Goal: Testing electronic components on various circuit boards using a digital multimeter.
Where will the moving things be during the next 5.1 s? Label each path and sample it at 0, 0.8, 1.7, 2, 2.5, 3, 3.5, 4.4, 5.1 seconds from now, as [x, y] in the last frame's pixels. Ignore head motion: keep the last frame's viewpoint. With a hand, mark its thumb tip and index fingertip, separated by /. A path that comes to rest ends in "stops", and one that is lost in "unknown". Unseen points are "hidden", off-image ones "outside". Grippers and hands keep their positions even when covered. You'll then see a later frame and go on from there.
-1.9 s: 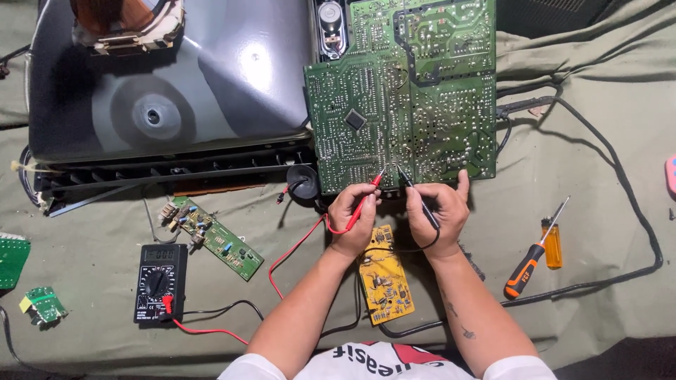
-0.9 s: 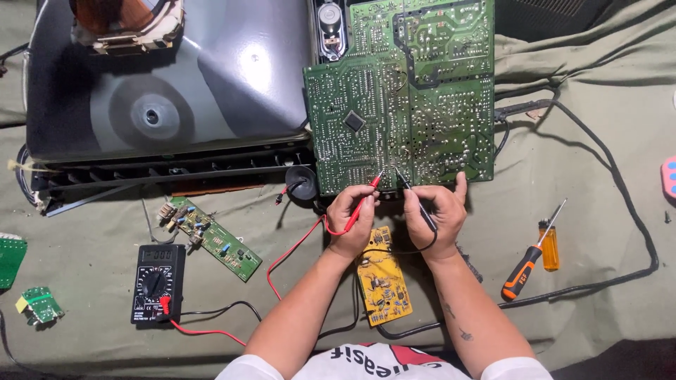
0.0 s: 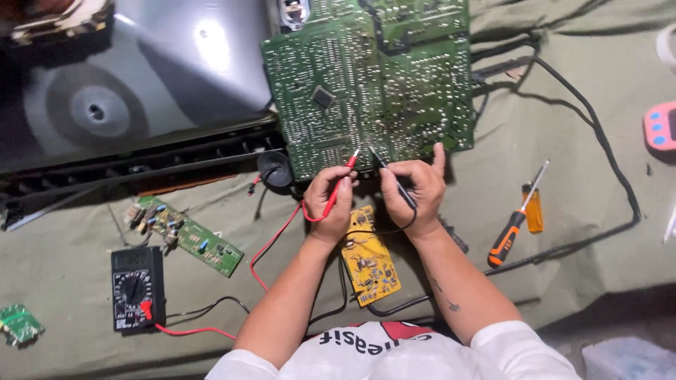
red multimeter probe: [339, 186] [340, 185] [340, 184] [341, 185] [339, 185] [339, 185] [334, 186] [325, 225] [340, 222]
black multimeter probe: [396, 183] [395, 182] [394, 185] [393, 185] [393, 185] [391, 186] [387, 193] [363, 225] [366, 226]
left hand: [345, 176]/[348, 170] [345, 176]/[347, 169] [345, 176]/[348, 170] [345, 176]/[348, 170] [345, 176]/[348, 170] [344, 176]/[346, 170] [341, 180]/[344, 173] [337, 220]/[336, 213] [350, 224]/[352, 209]
right hand: [383, 170]/[391, 175] [382, 171]/[390, 178] [379, 172]/[387, 177] [380, 172]/[386, 178] [378, 173]/[386, 180] [377, 174]/[384, 179] [375, 188]/[382, 182] [351, 227]/[350, 212] [354, 235]/[351, 219]

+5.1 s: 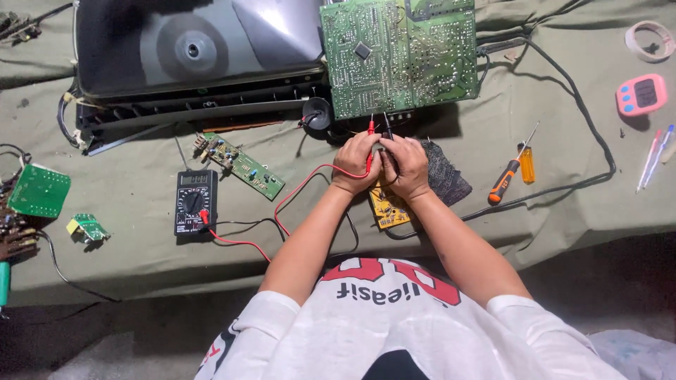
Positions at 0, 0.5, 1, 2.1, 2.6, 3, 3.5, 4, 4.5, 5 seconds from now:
red multimeter probe: [370, 148] [371, 147] [370, 144] [369, 142] [370, 143] [368, 144] [330, 142] [331, 143] [339, 143] [338, 145]
left hand: [377, 153]/[381, 135] [378, 152]/[381, 133] [383, 152]/[380, 130] [380, 155]/[374, 136] [381, 152]/[375, 137] [378, 149]/[375, 136] [336, 138]/[339, 133] [337, 141]/[336, 135] [346, 148]/[349, 135] [346, 149]/[349, 135]

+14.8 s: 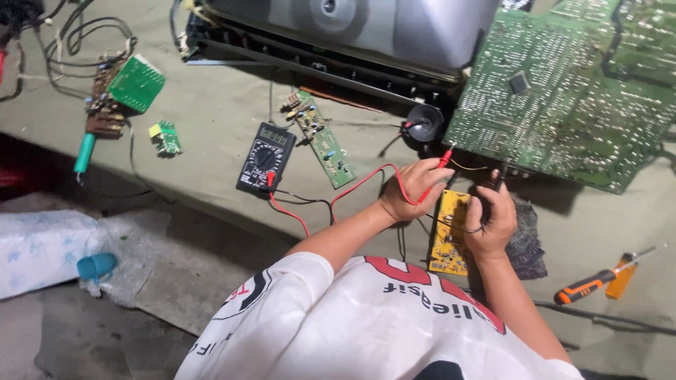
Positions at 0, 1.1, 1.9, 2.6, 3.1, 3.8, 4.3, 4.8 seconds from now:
black multimeter probe: [493, 191] [494, 194] [458, 180] [454, 175] [454, 175] [461, 183] [467, 184] [476, 198]
right hand: [472, 199]/[478, 188] [473, 203]/[477, 192] [446, 187]/[444, 177] [443, 187]/[440, 177] [444, 186]/[441, 177] [453, 187]/[449, 179] [458, 191]/[454, 182] [459, 208]/[461, 189]

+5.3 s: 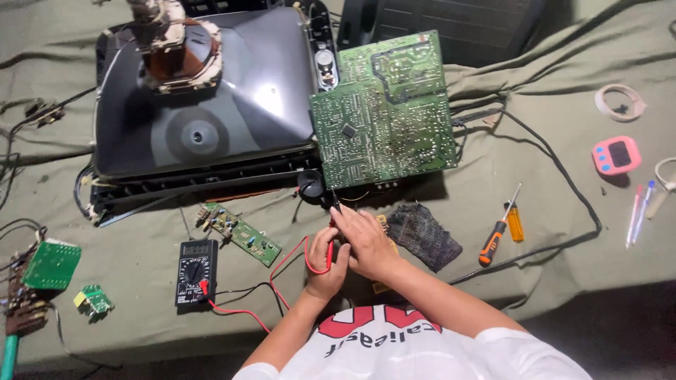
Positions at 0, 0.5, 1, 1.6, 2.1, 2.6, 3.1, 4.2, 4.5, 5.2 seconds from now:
red multimeter probe: [331, 248] [334, 254] [327, 255] [308, 244] [320, 241] [314, 235] stops
black multimeter probe: [337, 211] [341, 220] [335, 229] [311, 219] [323, 219] [316, 216] stops
yellow circuit board with green underside: [386, 248] [386, 248] [386, 248] [386, 248] [386, 248] [386, 248] [386, 248] [377, 253] [376, 253] [356, 224]
dark gray cloth: [424, 236] [424, 236] [424, 236] [411, 219] [471, 206] [463, 199] stops
small screwdriver with clear and red handle: hidden hidden hidden hidden [427, 235] [424, 222] [436, 227] [445, 224] [446, 229] [440, 236]
left hand: [346, 246]/[337, 230] [348, 249]/[343, 240] [340, 249]/[339, 240] [319, 239]/[316, 231] [325, 243]/[328, 233] [321, 238]/[321, 227] [313, 259]/[298, 244] [367, 286]/[392, 273] [376, 292]/[389, 272] [320, 234]/[325, 223]
right hand: [348, 248]/[332, 210] [350, 252]/[335, 221] [369, 256]/[374, 214] [415, 228]/[414, 221] [467, 204]/[475, 196] [420, 230]/[424, 215] [437, 223]/[436, 201] [452, 222]/[444, 223] [461, 222]/[440, 224] [427, 226]/[427, 224]

